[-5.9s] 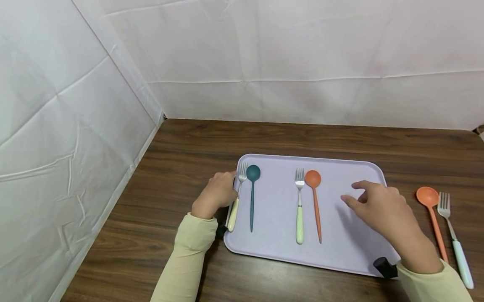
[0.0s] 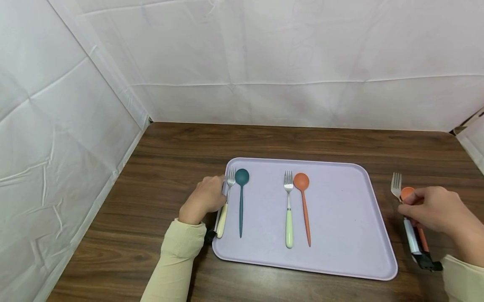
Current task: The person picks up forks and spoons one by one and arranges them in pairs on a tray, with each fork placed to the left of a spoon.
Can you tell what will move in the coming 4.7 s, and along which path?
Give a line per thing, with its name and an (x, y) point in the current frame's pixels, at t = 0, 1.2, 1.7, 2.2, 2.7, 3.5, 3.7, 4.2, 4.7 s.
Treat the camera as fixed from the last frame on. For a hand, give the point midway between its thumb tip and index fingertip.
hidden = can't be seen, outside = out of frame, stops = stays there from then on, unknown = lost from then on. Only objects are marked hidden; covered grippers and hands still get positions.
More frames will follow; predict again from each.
fork with light blue handle: (406, 219) (381, 214) (368, 216) (360, 218) (356, 217) stops
right hand: (397, 207) (373, 204) (362, 206) (354, 207) (351, 204) (360, 202) (363, 199) (372, 199) (383, 201)

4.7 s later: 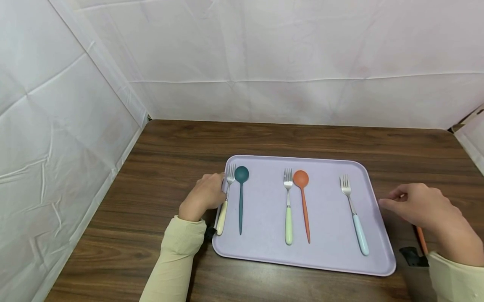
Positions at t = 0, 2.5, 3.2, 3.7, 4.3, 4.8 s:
orange plastic spoon: (419, 228) hidden (402, 215) (394, 213) (382, 211) (373, 212)

